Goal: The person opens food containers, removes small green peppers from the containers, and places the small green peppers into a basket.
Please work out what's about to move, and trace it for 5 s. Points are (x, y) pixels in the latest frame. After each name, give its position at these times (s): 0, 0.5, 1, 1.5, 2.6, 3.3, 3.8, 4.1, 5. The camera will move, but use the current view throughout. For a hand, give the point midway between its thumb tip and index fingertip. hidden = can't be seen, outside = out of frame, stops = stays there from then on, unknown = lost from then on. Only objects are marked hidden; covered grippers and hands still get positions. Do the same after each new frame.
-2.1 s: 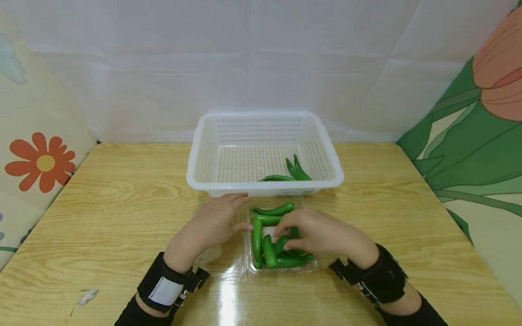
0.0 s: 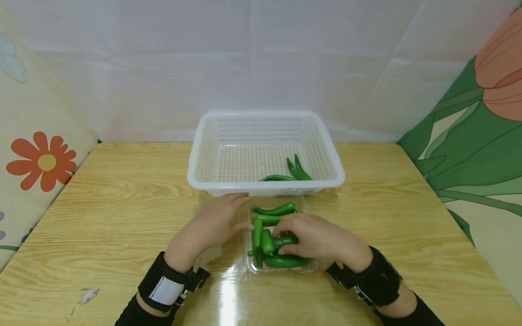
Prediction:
long curved dark green pepper: (278, 243) (275, 233) (278, 225) (281, 218) (281, 199) (291, 184) (301, 180) (305, 176) (311, 169)
right hand: (287, 248) (287, 236) (292, 226) (295, 217) (295, 197) (306, 183) (315, 179) (320, 176) (327, 171)

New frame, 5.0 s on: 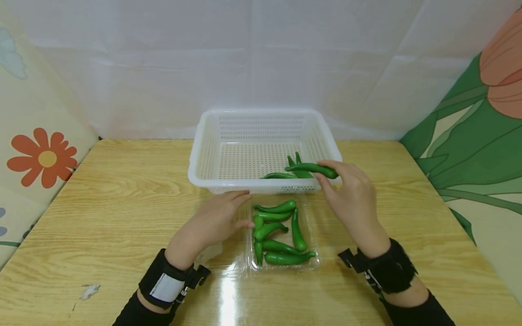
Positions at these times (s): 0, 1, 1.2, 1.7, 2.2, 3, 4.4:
right hand: (328, 169) (326, 172) (325, 172) (326, 172) (327, 171) (323, 173) (293, 205)

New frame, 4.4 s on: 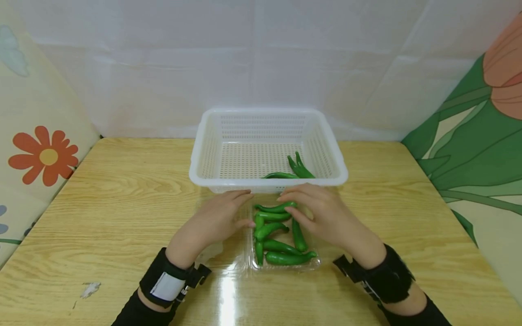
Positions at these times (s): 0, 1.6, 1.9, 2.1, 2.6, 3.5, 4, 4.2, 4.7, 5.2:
right hand: (293, 206) (286, 231) (286, 232) (286, 232) (283, 230) (284, 231) (283, 227) (283, 227) (281, 224) (282, 217)

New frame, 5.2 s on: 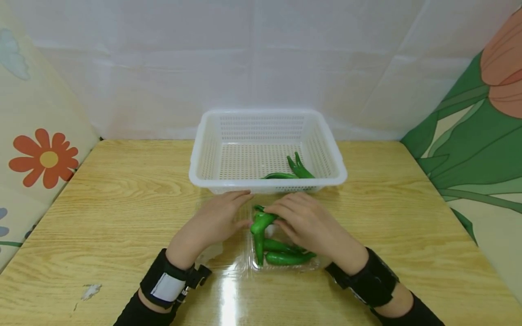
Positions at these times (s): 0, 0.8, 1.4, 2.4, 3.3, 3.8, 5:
short plump green pepper: (264, 221) (266, 213) (268, 205) (279, 196) (292, 184) (297, 180) (306, 173)
right hand: (282, 217) (283, 209) (288, 203) (298, 192) (311, 182) (317, 178) (324, 173)

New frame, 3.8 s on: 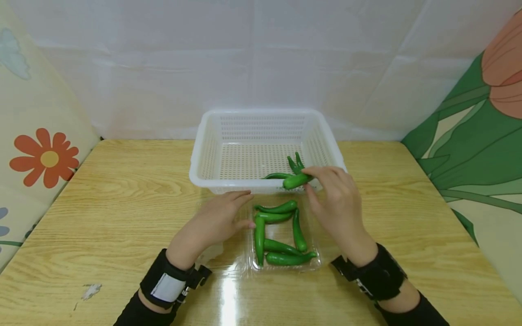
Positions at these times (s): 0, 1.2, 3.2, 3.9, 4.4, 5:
short plump green pepper: (298, 180) (307, 173) (290, 168) stops
right hand: (317, 178) (324, 173) (324, 171) (308, 185) (299, 203) (289, 226)

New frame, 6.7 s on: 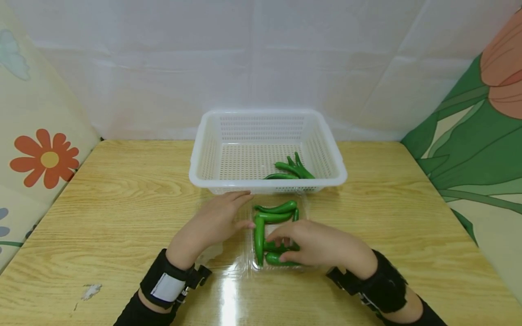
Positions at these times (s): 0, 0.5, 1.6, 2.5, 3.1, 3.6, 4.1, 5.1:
tapered green pepper: (279, 247) (279, 247) (276, 246) (276, 246) (276, 245) (276, 243) (275, 241) (273, 233)
right hand: (284, 254) (284, 252) (286, 247) (287, 249) (287, 248) (289, 246) (286, 243) (280, 236)

